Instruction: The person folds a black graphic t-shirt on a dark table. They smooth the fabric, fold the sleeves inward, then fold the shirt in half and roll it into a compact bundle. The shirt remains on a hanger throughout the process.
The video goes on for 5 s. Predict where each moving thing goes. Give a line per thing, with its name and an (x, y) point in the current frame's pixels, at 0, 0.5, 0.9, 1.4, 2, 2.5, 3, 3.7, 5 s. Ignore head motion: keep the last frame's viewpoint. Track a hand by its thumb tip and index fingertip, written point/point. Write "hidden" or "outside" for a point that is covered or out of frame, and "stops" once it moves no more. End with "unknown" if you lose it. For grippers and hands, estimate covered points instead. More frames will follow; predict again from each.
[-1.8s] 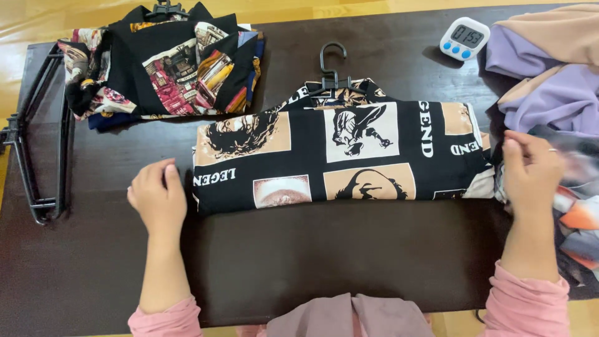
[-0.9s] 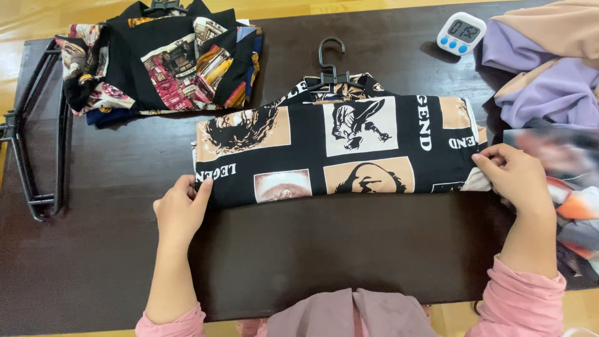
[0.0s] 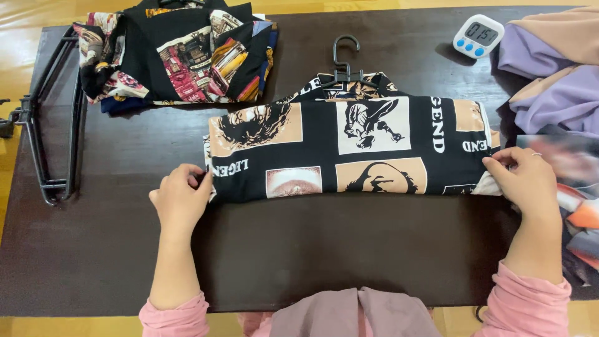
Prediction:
left hand: (208, 173)/(203, 179) (215, 177)/(212, 190) (190, 172)/(185, 190) (197, 151)/(198, 168) (189, 145)/(187, 161) (193, 155)/(188, 166) (229, 172)/(222, 145) (229, 179)/(219, 152) (320, 137)/(315, 109)
right hand: (488, 161)/(492, 163) (488, 161)/(492, 164) (484, 162)/(489, 165) (478, 163)/(486, 168) (477, 161)/(486, 166) (477, 162)/(485, 165) (440, 160)/(451, 136) (435, 153)/(443, 126) (386, 109)/(397, 83)

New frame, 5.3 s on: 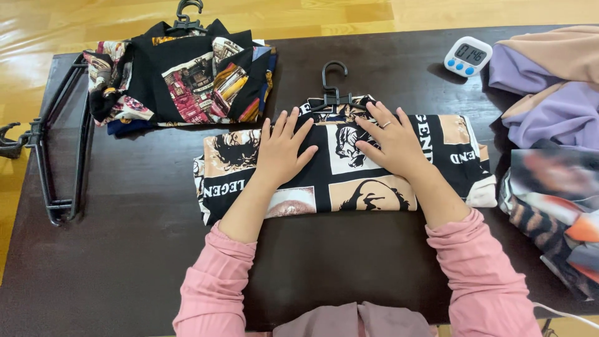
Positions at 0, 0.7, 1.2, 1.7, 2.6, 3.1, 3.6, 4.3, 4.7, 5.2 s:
left hand: (317, 147)/(312, 120) (303, 145)/(288, 117) (301, 141)/(287, 116) (347, 196)/(354, 169) (314, 199)/(310, 165) (247, 175)/(237, 158) (254, 185)/(252, 169) (238, 174)/(227, 151) (233, 165)/(231, 152) (302, 157)/(288, 129)
right hand: (356, 144)/(356, 119) (382, 126)/(392, 103) (368, 160)/(369, 130) (367, 160)/(369, 129) (397, 177)/(403, 147) (453, 156)/(455, 138) (413, 181)/(417, 150) (441, 155)/(451, 132) (461, 138)/(462, 126) (362, 158)/(366, 126)

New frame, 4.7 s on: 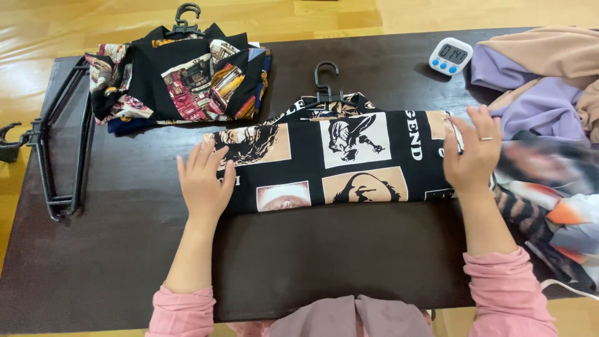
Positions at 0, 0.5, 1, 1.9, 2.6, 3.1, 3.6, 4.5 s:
left hand: (229, 162)/(227, 149) (297, 153)/(283, 126) (287, 143)/(271, 121) (286, 144)/(271, 121) (286, 144)/(272, 120) (314, 171)/(314, 140) (306, 154)/(295, 126) (302, 154)/(291, 126)
right hand: (451, 132)/(452, 120) (356, 154)/(360, 123) (386, 126)/(396, 104) (390, 125)/(397, 101) (393, 121)/(399, 104) (379, 135)/(382, 121) (381, 133)/(384, 120) (381, 131)/(385, 115)

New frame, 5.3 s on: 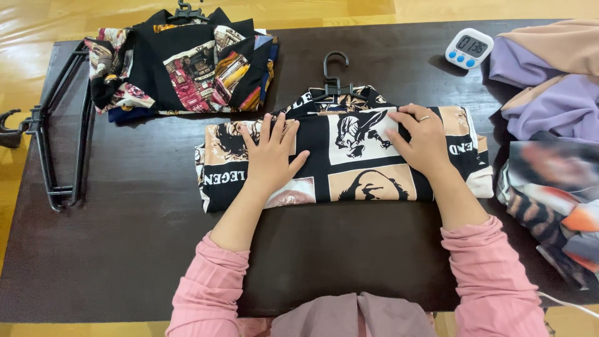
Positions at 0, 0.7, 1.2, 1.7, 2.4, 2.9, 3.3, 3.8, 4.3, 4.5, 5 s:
left hand: (307, 151)/(296, 123) (301, 143)/(287, 119) (302, 147)/(290, 123) (279, 133)/(264, 115) (253, 125)/(252, 123) (247, 121)/(245, 122) (264, 130)/(257, 131) (237, 132)/(239, 128) (204, 128)/(205, 137) (208, 130)/(208, 135) (208, 129)/(208, 130)
right hand: (389, 130)/(392, 116) (391, 127)/(396, 114) (391, 127)/(397, 113) (402, 119)/(410, 109) (423, 112)/(426, 109) (442, 116)/(435, 105) (422, 117)/(423, 101) (438, 116)/(438, 112) (462, 110)/(462, 109) (463, 105)/(461, 101) (465, 108)/(465, 104)

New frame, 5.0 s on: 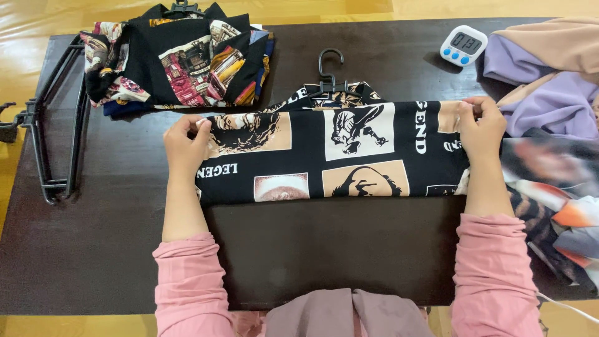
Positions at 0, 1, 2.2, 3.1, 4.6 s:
left hand: (207, 123)/(207, 125) (203, 121)/(204, 116) (217, 121)/(214, 108) (266, 128)/(250, 111) (254, 123)/(252, 112)
right hand: (465, 106)/(464, 102) (479, 105)/(481, 95) (433, 111)/(432, 98) (416, 121)/(423, 101) (404, 126)/(404, 110)

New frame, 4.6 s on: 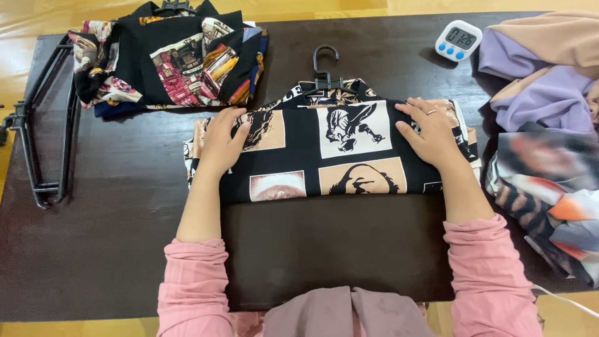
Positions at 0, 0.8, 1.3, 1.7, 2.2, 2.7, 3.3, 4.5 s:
left hand: (248, 122)/(246, 111) (244, 123)/(241, 112) (319, 172)/(320, 144) (291, 174)/(284, 142) (272, 171)/(262, 145) (328, 185)/(335, 156) (328, 184)/(330, 153) (333, 189)/(336, 158)
right hand: (398, 124)/(398, 108) (406, 117)/(408, 100) (344, 170)/(340, 147) (378, 166)/(383, 137) (393, 159)/(397, 135) (340, 198)/(338, 161) (340, 198)/(342, 159) (345, 200)/(350, 158)

